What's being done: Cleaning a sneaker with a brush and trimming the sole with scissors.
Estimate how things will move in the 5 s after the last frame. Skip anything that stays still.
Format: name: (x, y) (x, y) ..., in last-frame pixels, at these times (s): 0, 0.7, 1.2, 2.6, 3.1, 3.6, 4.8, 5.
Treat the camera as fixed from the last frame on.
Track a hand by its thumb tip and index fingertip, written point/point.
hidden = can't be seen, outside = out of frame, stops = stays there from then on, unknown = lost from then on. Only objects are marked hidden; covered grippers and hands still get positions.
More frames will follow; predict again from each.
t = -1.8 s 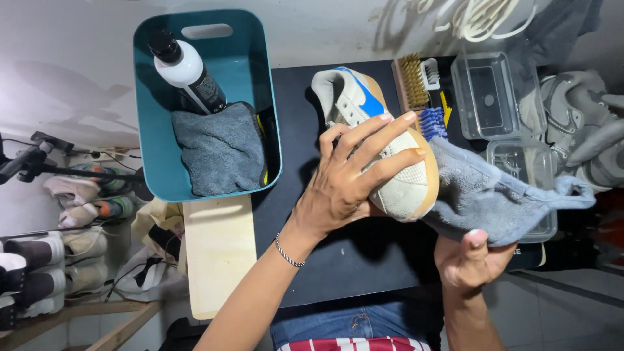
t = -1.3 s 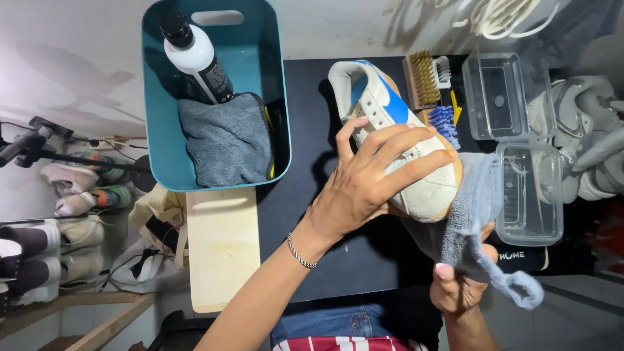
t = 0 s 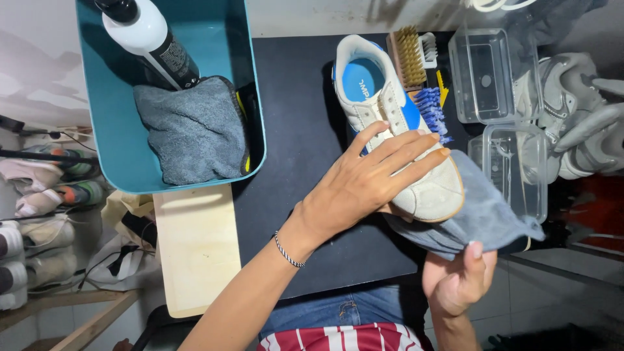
white sneaker with blue stripe and gum sole: (395, 132) (384, 132) (371, 134) (354, 128) (361, 149) (352, 156) (335, 151) (337, 146)
light grey microfiber cloth with loop: (478, 214) (444, 235) (441, 228) (438, 179) (407, 180) (428, 183) (371, 196) (375, 208)
left hand: (401, 157)/(442, 152) (364, 165)/(425, 142) (381, 169)/(424, 151) (414, 221)/(353, 134) (329, 161)/(319, 117) (349, 137)/(351, 107) (318, 118)/(323, 95) (321, 119)/(326, 98)
right hand: (475, 244)/(483, 198) (455, 266)/(449, 250) (421, 265)/(447, 217) (471, 210)/(454, 166) (428, 211)/(404, 173) (466, 203)/(451, 166) (325, 274)/(325, 268) (353, 290)/(338, 280)

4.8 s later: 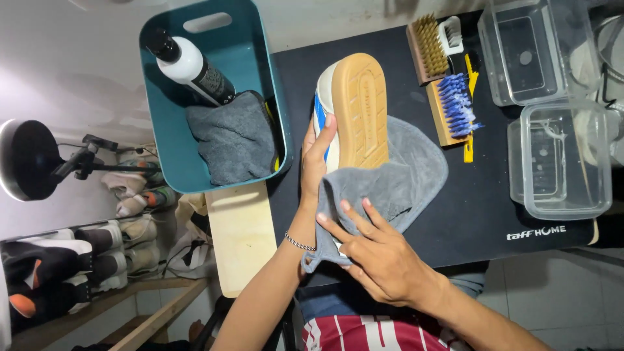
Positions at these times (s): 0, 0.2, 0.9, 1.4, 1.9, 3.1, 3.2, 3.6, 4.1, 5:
white sneaker with blue stripe and gum sole: (353, 146) (354, 142) (346, 141) (355, 143) (345, 137) (371, 158) (371, 162) (373, 172) (379, 165) (395, 166)
light grey microfiber cloth with loop: (390, 187) (395, 198) (393, 183) (416, 182) (389, 182) (439, 184) (445, 169) (414, 155) (440, 148) (465, 155)
left hand: (333, 117)/(339, 94) (335, 117)/(341, 97) (331, 120)/(336, 104) (338, 113)/(339, 97) (334, 112)/(329, 95) (346, 125)/(356, 115) (353, 128)/(366, 115) (387, 147)/(385, 118) (375, 132)/(377, 114) (388, 138)/(397, 126)
right hand: (346, 261)/(348, 256) (373, 277)/(362, 268) (357, 218)/(370, 218) (424, 173)/(420, 161) (359, 202)/(379, 194) (451, 175)/(460, 159) (460, 158)/(477, 141) (395, 152)/(415, 145) (427, 144)/(451, 127) (454, 149)/(484, 125)

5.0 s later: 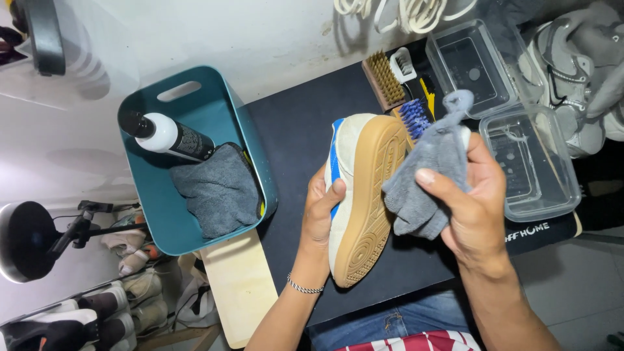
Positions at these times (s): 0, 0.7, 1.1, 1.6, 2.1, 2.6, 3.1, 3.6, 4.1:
white sneaker with blue stripe and gum sole: (365, 198) (354, 202) (373, 230) (375, 240) (377, 239) (352, 212) (363, 223) (383, 235) (381, 233)
light grey microfiber cloth with loop: (429, 175) (519, 133) (471, 35) (311, 142) (304, 140) (305, 103) stops
left hand: (352, 174)/(362, 159) (339, 174)/(347, 167) (382, 193)/(384, 188) (402, 210)/(399, 204) (402, 213)/(401, 204) (343, 172)/(360, 156) (359, 185)/(373, 158) (354, 208)/(373, 193) (360, 221)/(370, 194)
right hand: (416, 174)/(439, 147) (599, 135)/(570, 77) outside (315, 125)/(325, 80) (309, 148)/(310, 84) (333, 94)/(326, 68) (411, 159)/(396, 145) (459, 207)/(455, 193) (461, 211)/(449, 185)

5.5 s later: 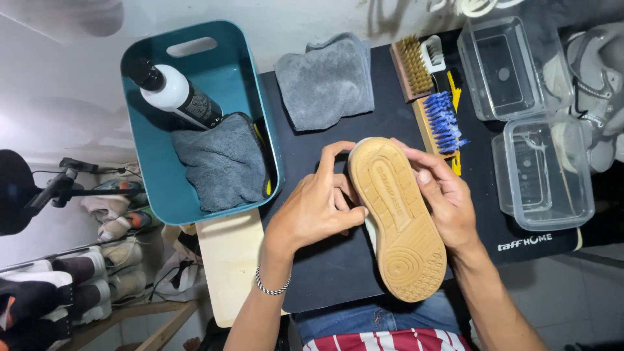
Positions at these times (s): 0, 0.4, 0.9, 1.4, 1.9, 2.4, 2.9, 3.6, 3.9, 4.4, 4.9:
white sneaker with blue stripe and gum sole: (395, 218) (392, 217) (392, 218) (393, 216) (389, 216) (399, 214) (400, 230) stops
left hand: (364, 215)/(355, 147) (345, 192)/(357, 142) (335, 155)/(359, 131) (355, 150)/(377, 137) (300, 155)/(342, 160) (316, 149)/(367, 175) (363, 159)/(380, 174) (368, 162)/(370, 176) (372, 169)/(364, 168) (368, 164)/(366, 166) (372, 163)/(367, 169)
right hand: (421, 172)/(406, 149) (415, 177)/(406, 152) (421, 169)/(411, 152) (401, 254)/(423, 188) (441, 260)/(428, 189) (419, 247)/(402, 186) (404, 260)/(396, 190) (468, 188)/(465, 215) (419, 168)/(421, 193) (303, 113)/(329, 135) outside

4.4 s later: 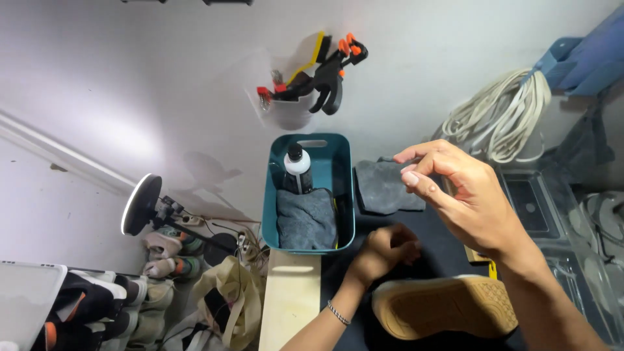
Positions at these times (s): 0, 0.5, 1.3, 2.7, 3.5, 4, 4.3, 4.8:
white sneaker with blue stripe and gum sole: (447, 308) (447, 308) (447, 308) (447, 308) (447, 308) (447, 308) (447, 308) (448, 293)
black-handled scissors: (297, 88) (297, 88) (297, 88) (310, 63) (430, 244) (447, 240) (466, 250) (469, 304)
left hand: (419, 243)/(416, 246) (423, 242)/(417, 247) (419, 245)/(419, 245) (418, 252)/(415, 254) (427, 252)/(416, 254) (427, 249)/(410, 267) (446, 260)/(428, 269) (380, 271)/(409, 269)
right hand: (406, 176)/(415, 192) (369, 105)/(376, 105) (380, 53)/(359, 39) (323, 52)/(321, 40) (450, 252)/(454, 251) (453, 246)/(448, 232) (461, 242)/(467, 224) (449, 306)/(457, 295)

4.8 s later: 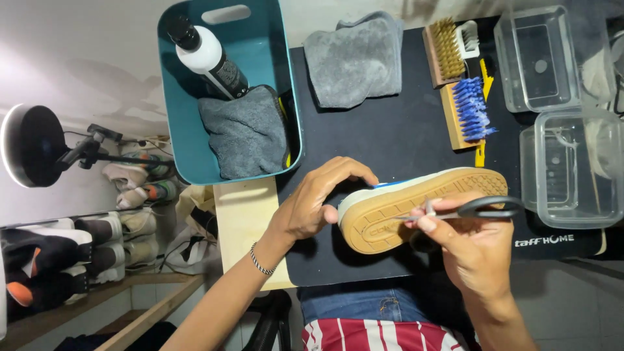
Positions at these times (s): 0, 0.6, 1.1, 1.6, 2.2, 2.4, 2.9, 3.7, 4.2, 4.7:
white sneaker with blue stripe and gum sole: (421, 208) (418, 199) (420, 198) (419, 200) (418, 198) (417, 195) (418, 195) (419, 199) stops
black-handled scissors: (447, 214) (418, 219) (410, 208) (390, 191) (390, 188) (388, 182) (406, 169) (402, 188) (399, 189) (394, 194)
left hand: (326, 215)/(374, 187) (350, 166)/(391, 185) (352, 164)/(389, 183) (347, 161)/(388, 182) (345, 155)/(386, 179) (338, 154)/(374, 175) (371, 195)/(359, 178) (348, 173)/(356, 174) stops
right hand: (423, 220)/(433, 207) (392, 223)/(404, 207) (386, 212)/(396, 194) (374, 210)/(378, 198) (375, 202)/(375, 187) (375, 194)/(376, 179) (390, 176)/(398, 164) (385, 197)/(394, 180) (382, 201)/(389, 185) (381, 206)/(388, 196)

